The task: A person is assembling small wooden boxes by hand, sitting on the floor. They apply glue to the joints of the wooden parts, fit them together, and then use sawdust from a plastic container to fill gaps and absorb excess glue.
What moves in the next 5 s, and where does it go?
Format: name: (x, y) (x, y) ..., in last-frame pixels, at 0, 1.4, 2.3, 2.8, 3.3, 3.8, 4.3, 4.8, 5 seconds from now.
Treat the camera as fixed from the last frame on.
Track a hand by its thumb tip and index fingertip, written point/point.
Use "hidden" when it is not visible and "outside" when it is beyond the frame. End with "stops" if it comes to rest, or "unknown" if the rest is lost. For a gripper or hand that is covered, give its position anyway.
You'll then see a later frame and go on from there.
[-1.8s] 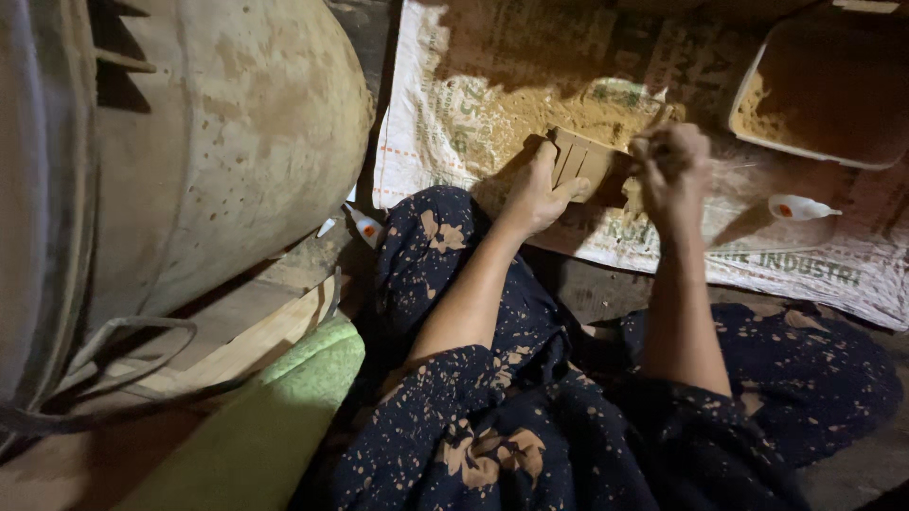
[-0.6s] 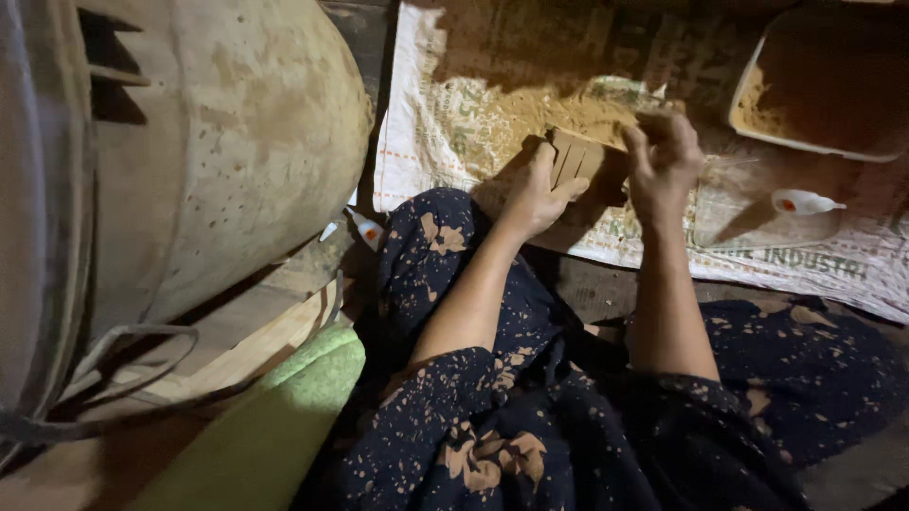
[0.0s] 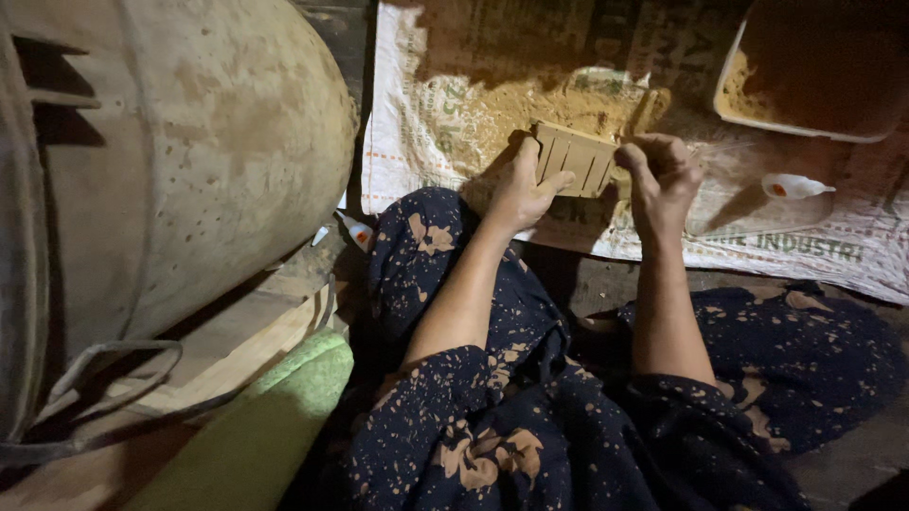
right hand: (611, 147)/(627, 137) (638, 154)/(640, 151) (607, 164)/(632, 147) (614, 150)/(638, 137) (637, 152)/(644, 154) (603, 157)/(619, 153) (608, 139)/(624, 133) (594, 135)/(605, 122) (598, 120)/(608, 115)

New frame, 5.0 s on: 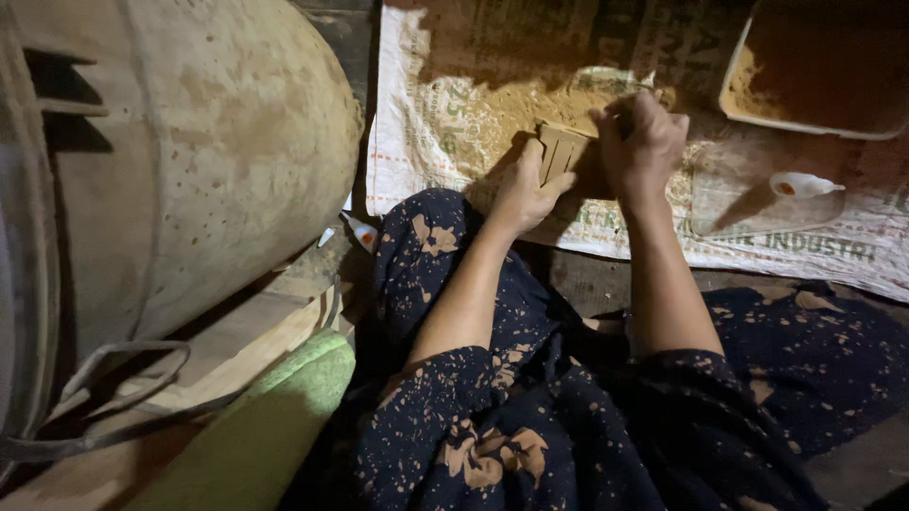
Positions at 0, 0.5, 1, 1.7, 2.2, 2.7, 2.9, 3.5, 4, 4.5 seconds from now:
small grooved wooden box: (574, 162) (581, 162) (571, 160) (569, 159) (587, 172) (602, 186) (601, 187) (588, 192) (592, 186) (600, 190)
white glue bottle with red label: (801, 186) (801, 186) (801, 186) (801, 186) (801, 186) (784, 187) (689, 190) (622, 156) (649, 124) (614, 197)
left hand: (569, 177)/(543, 157) (571, 177)/(547, 167) (567, 177)/(551, 166) (558, 178)/(547, 165) (581, 183)/(560, 168) (553, 168)/(551, 194) (546, 160)/(555, 191) (561, 179)/(566, 180) (566, 185)/(567, 166) (541, 157)/(558, 198)
right hand: (604, 119)/(613, 114) (639, 133)/(644, 135) (580, 140)/(589, 131) (592, 126)/(588, 110) (774, 204)/(810, 214) (767, 180)/(772, 184) (675, 188)/(696, 178) (605, 176)/(626, 147) (604, 134)/(640, 123) (604, 205)/(627, 191)

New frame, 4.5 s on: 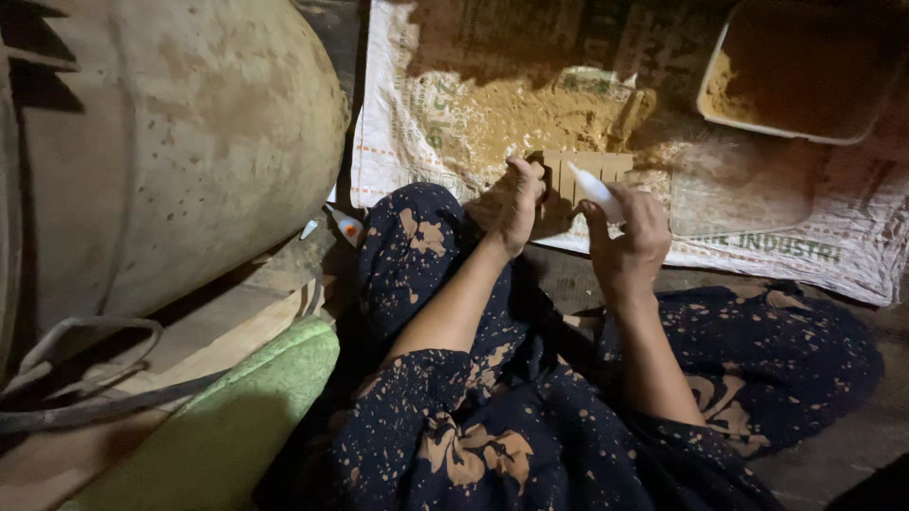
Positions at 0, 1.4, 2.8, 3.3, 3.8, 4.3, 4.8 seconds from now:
white glue bottle with red label: (596, 193) (567, 194) (585, 194) (596, 194) (607, 193) (619, 192) (634, 194)
left hand: (526, 151)/(542, 192) (542, 165)/(562, 197) (533, 153)/(540, 196) (526, 153)/(535, 194) stops
right hand: (587, 201)/(608, 187) (569, 192)/(573, 188) (586, 194)/(591, 192) (595, 194)/(600, 192) (607, 194)/(614, 191) (617, 196)/(626, 193) (629, 195)/(638, 192)

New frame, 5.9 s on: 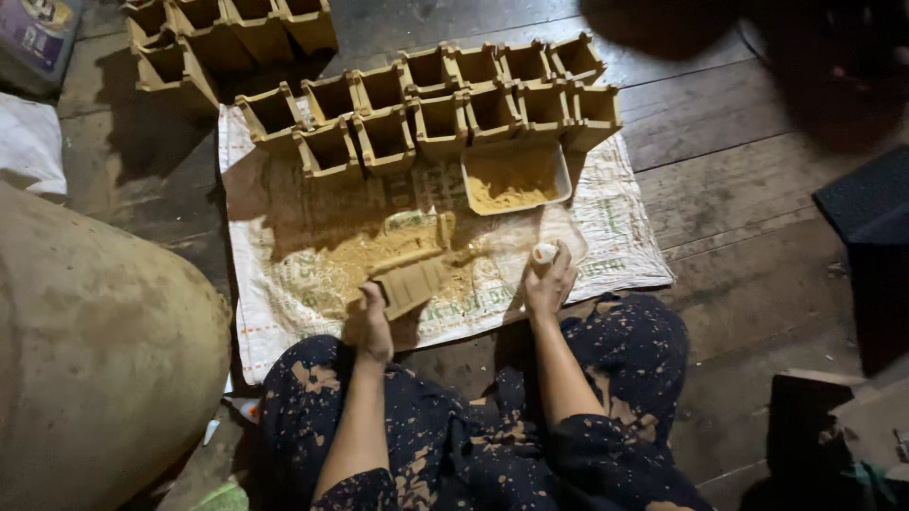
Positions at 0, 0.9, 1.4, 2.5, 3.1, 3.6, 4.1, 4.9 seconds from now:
small grooved wooden box: (411, 284) (304, 271) (324, 260) (401, 265) (397, 264) (408, 262) stops
left hand: (385, 262)/(392, 288) (252, 290)/(284, 274) (268, 290)/(289, 276) (378, 255)/(382, 260) (365, 256)/(378, 252) (392, 268)/(382, 256) (392, 268)/(383, 261) (394, 272)/(387, 270)
right hand: (532, 262)/(560, 242) (440, 315)/(445, 289) (415, 304)/(401, 272) (481, 272)/(475, 264) (431, 272)/(435, 264) (427, 271)/(433, 263) (420, 276)/(431, 267) (419, 277)/(430, 266)

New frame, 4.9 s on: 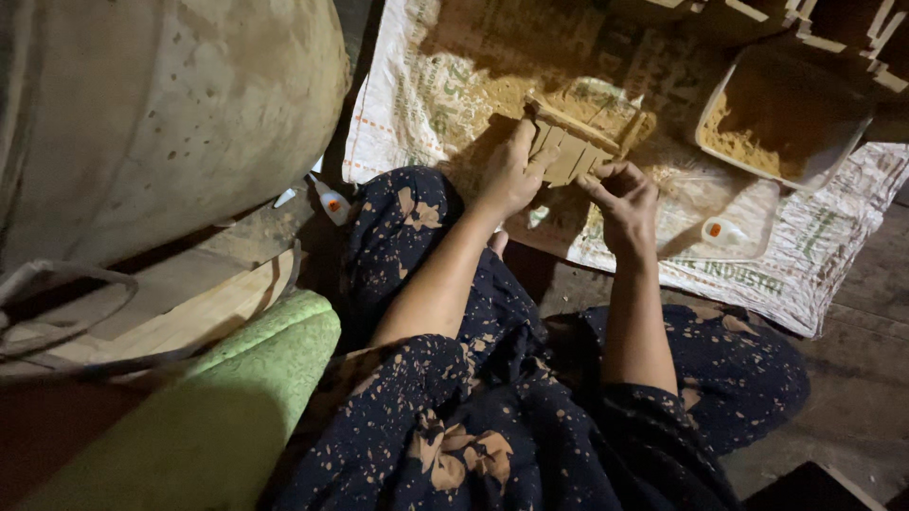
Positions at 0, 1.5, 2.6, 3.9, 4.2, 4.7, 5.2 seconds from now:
left hand: (551, 155)/(539, 145) (548, 125)/(536, 124) (547, 113)/(547, 154) (528, 106)/(533, 97) (537, 98)/(538, 113) (537, 103)/(530, 119) (534, 110)/(544, 122)
right hand: (576, 178)/(594, 172) (547, 187)/(563, 166) (544, 192)/(554, 178) (532, 182)/(542, 161) (524, 185)/(535, 163) (535, 185)/(544, 163) (616, 195)/(617, 190)

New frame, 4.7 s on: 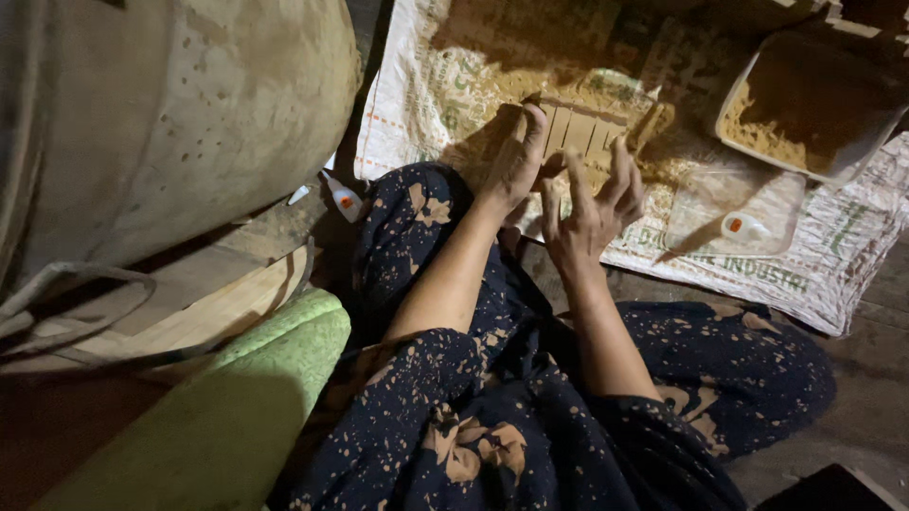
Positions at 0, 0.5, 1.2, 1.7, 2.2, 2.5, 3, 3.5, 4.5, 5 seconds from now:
left hand: (548, 94)/(543, 110) (546, 101)/(557, 113) (545, 107)/(559, 109) (549, 114)/(557, 119) (541, 110)/(544, 105) (534, 107)/(543, 104) (528, 107)/(542, 103) (531, 106)/(554, 97) stops
right hand: (547, 178)/(557, 156) (632, 187)/(633, 182) (610, 165)/(612, 174) (541, 169)/(546, 148) (553, 154)/(609, 96) (556, 143)/(604, 98) (557, 143)/(595, 97) (633, 176)/(637, 181) (612, 164)/(634, 153) (610, 164)/(629, 150)

